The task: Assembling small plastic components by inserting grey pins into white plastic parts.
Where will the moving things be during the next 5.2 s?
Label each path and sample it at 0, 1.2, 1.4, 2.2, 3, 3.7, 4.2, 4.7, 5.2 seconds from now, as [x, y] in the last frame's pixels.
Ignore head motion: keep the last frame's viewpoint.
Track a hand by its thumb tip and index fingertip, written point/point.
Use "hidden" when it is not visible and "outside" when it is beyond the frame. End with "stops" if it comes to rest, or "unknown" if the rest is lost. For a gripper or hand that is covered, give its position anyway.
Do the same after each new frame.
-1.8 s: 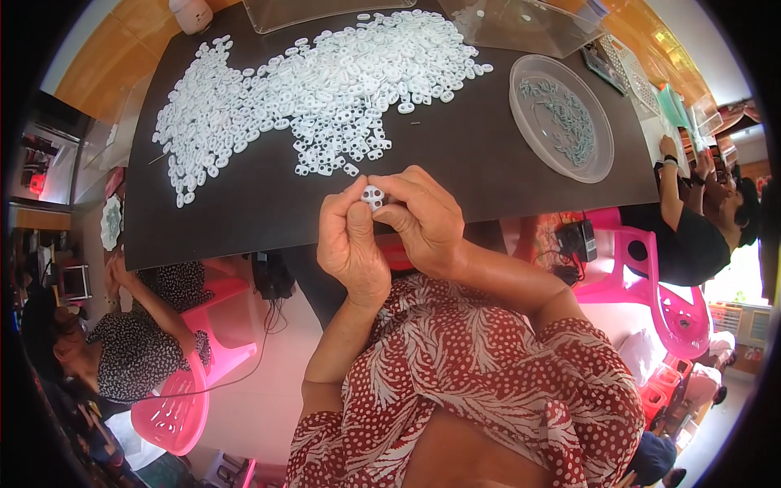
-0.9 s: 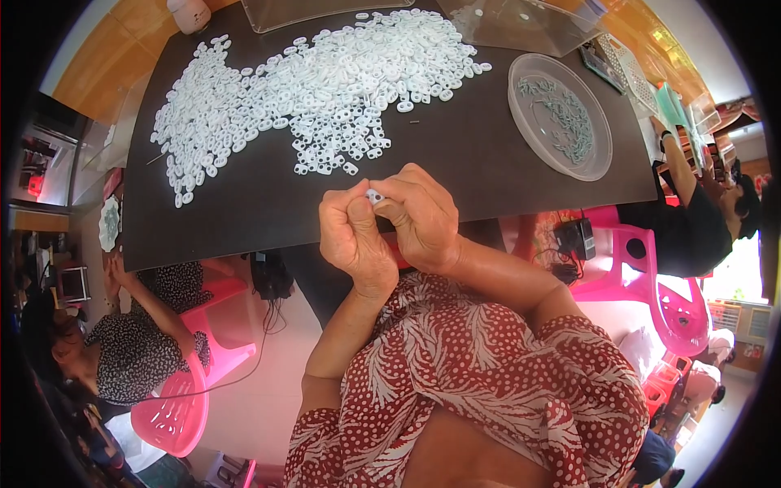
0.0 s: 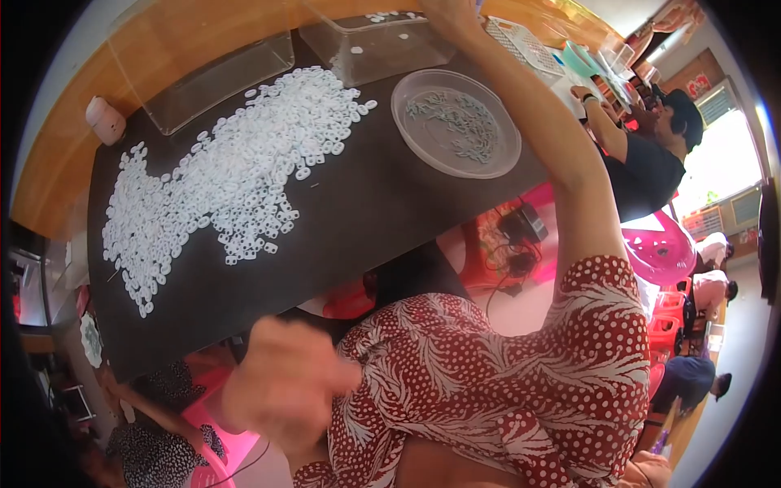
small grey pin: [315, 185] hidden hidden hidden [294, 234] [292, 247] stops
white rectangular two-hole plastic part: [270, 248] [270, 248] [270, 248] hidden [289, 237] [290, 249] stops
left hand: [321, 364]/[327, 372] [305, 288]/[301, 291] [291, 267]/[288, 269] [290, 212]/[292, 204] [280, 238]/[281, 233] [289, 252]/[284, 240] [293, 254]/[289, 245] [295, 251]/[289, 244] [289, 251]/[283, 238]
right hand: outside [316, 191]/[313, 186] [324, 190]/[325, 188] [329, 193]/[327, 189] [305, 235]/[302, 226] [304, 245]/[296, 236] [303, 246]/[297, 237] [304, 244]/[304, 240] [316, 170]/[311, 165]

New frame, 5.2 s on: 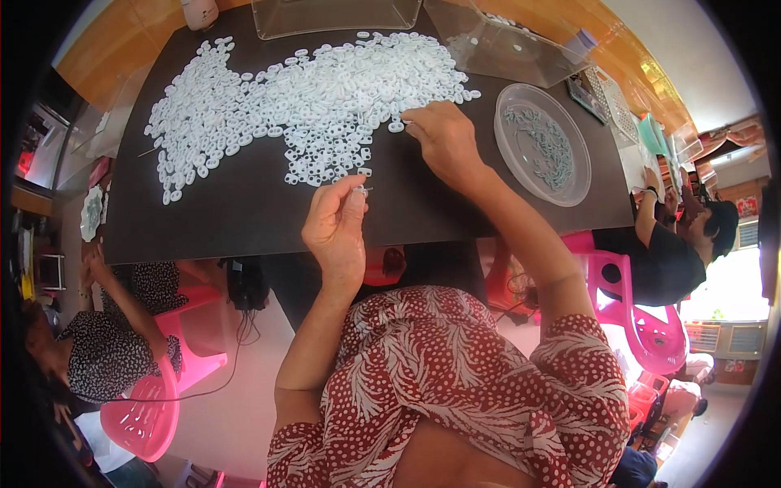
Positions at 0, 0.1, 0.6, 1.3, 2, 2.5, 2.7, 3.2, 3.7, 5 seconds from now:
white rectangular two-hole plastic part: [362, 190] [363, 191] [360, 189] [360, 192] [357, 189] [379, 184] [373, 188] [367, 193] [366, 197] [371, 200]
white oval plastic cover: [395, 127] [395, 127] [394, 143] [390, 153] [385, 163] [380, 167] [375, 172] [379, 179] [376, 185] [372, 197]
right hand: [411, 128]/[409, 121] [409, 126]/[405, 120] [400, 145]/[401, 138] [390, 148]/[401, 147] [388, 154]/[394, 153] [387, 165]/[381, 165] [387, 174]/[378, 166] [389, 174]/[380, 170] [386, 180]/[376, 176] [379, 210]/[372, 188]

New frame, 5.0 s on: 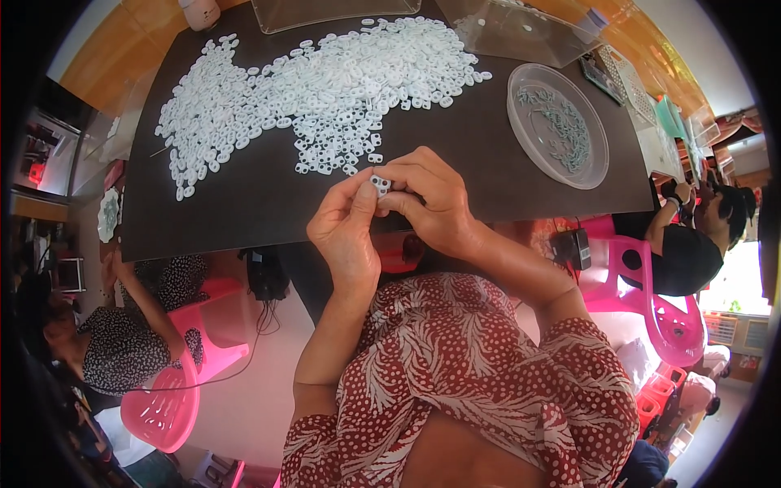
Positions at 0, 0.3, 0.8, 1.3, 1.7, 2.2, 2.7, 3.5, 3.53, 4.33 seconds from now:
white rectangular two-hole plastic part: [379, 187] [378, 189] [374, 195] [369, 195] [370, 204] [371, 211] [363, 205] [365, 207] stops
white oval plastic cover: [381, 183] [378, 185] [374, 190] [369, 190] [369, 197] [370, 202] [363, 200] [365, 205] stops
left hand: [369, 183]/[369, 171] [366, 186]/[366, 175] [362, 197]/[361, 177] [358, 196]/[356, 174] [365, 202]/[358, 178] [368, 206]/[361, 182] [357, 205]/[353, 185] [349, 213]/[353, 198] stops
right hand: [389, 197]/[381, 174] [388, 199]/[381, 176] [381, 202]/[377, 177] [379, 202]/[374, 181] [384, 198]/[376, 186] [385, 200]/[377, 192] [373, 215]/[369, 195] stops

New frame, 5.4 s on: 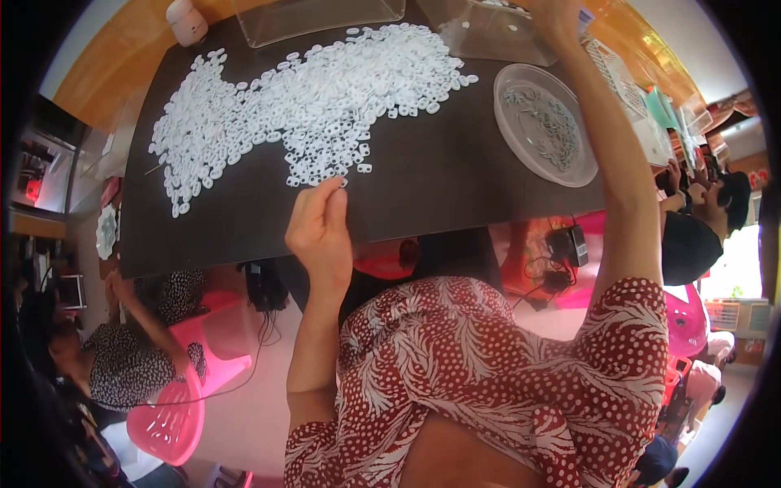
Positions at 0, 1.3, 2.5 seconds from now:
white rectangular two-hole plastic part: [342, 182] [397, 183] [406, 188]
left hand: [329, 198]/[328, 187] [391, 184]/[383, 172] [394, 181]/[394, 183]
right hand: outside [402, 182]/[401, 186] [534, 128]/[531, 121]

